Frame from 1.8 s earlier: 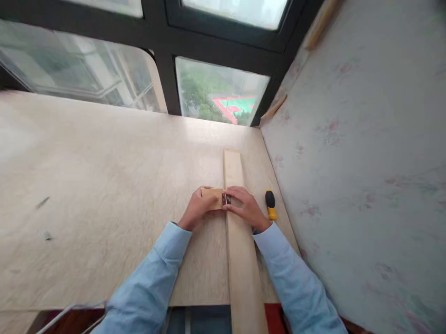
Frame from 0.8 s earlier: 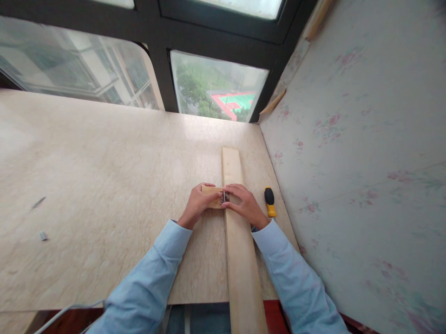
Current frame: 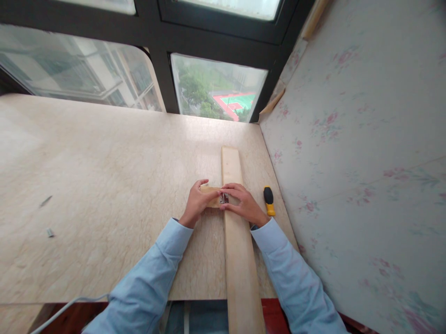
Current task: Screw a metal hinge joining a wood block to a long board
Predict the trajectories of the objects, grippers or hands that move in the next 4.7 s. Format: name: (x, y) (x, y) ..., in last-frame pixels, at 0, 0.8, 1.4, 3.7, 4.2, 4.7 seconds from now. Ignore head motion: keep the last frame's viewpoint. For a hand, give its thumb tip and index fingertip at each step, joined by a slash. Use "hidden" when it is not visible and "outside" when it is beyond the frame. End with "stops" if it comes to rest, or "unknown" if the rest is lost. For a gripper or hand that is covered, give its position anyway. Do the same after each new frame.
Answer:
small metal screw: (50, 234) (50, 234) (50, 234) (74, 229) (92, 197) (194, 174)
right hand: (220, 207)/(218, 192) (220, 208)/(220, 188) (221, 207)/(219, 190) (71, 230)/(77, 230) (90, 202)/(78, 198) (195, 172)/(196, 168)

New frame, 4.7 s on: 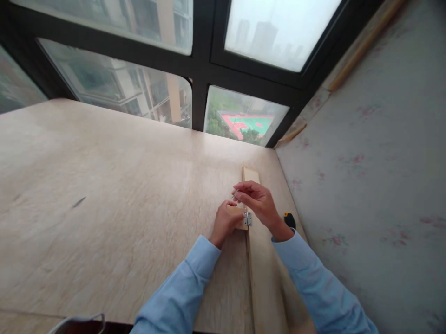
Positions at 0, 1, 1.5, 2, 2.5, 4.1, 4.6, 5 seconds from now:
small metal screw: (233, 194) (248, 212) stops
small metal screw: (79, 202) (79, 202) (79, 202) (79, 202) (79, 202) (81, 206) (101, 207) (190, 203)
right hand: (237, 193)/(235, 188) (253, 211)/(248, 210) (252, 213)/(245, 211) (249, 212)/(245, 212) (261, 210)/(257, 208) (83, 205)/(90, 209) (100, 212)/(102, 212) (185, 201)/(190, 201)

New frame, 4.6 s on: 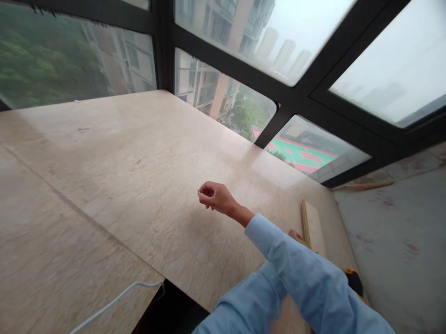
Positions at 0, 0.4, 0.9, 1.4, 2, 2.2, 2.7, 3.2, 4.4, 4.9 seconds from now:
yellow and black screwdriver: (354, 283) (354, 283) (354, 283) (354, 283) (354, 283) (354, 283) (354, 283) (360, 289) (397, 251) (390, 251)
small metal screw: (199, 192) (288, 222) (331, 262) (319, 261) stops
right hand: (199, 197)/(200, 197) (285, 219)/(285, 220) (333, 261)/(328, 263) (321, 263)/(314, 261) (319, 263)/(313, 261) (319, 264)/(314, 262) (358, 295)/(350, 288) (355, 290)/(353, 291) (392, 256)/(386, 247) (382, 256)/(380, 248)

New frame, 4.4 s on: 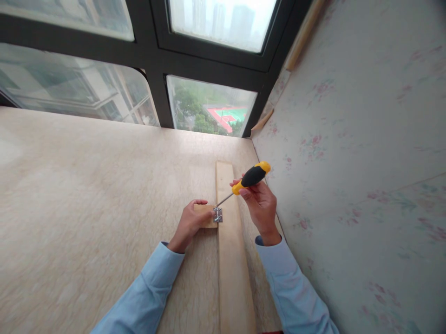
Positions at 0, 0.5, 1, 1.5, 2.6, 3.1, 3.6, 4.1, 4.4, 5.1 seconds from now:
yellow and black screwdriver: (247, 180) (244, 183) (243, 184) (239, 188) (242, 186) stops
right hand: (241, 188)/(240, 181) (236, 192)/(238, 184) (235, 194)/(237, 186) (226, 198)/(233, 191) (231, 194)/(242, 178) (228, 190)/(244, 176) (230, 192)/(241, 170) (237, 197)/(243, 167) (227, 193)/(249, 155) (229, 196)/(249, 157)

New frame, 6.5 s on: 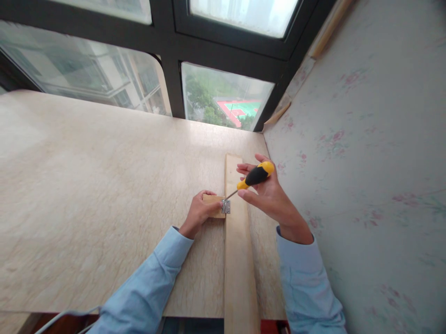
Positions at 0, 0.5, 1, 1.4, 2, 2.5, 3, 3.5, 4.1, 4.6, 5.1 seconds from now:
right hand: (238, 190)/(254, 157) (234, 185)/(252, 160) (234, 180)/(254, 165) (236, 184)/(254, 164) (238, 189)/(246, 166) (236, 181)/(246, 164) (243, 182)/(251, 165) (245, 194)/(251, 167) (236, 191)/(251, 160) (234, 189)/(258, 162) (235, 186)/(252, 175)

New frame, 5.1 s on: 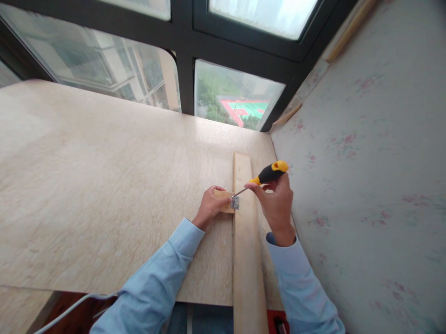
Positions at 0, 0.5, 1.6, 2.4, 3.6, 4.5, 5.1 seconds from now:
right hand: (249, 182)/(264, 172) (251, 186)/(261, 167) (250, 186)/(271, 163) (256, 188)/(273, 162) (250, 187)/(264, 165) (255, 187)/(264, 166) (250, 186)/(266, 168)

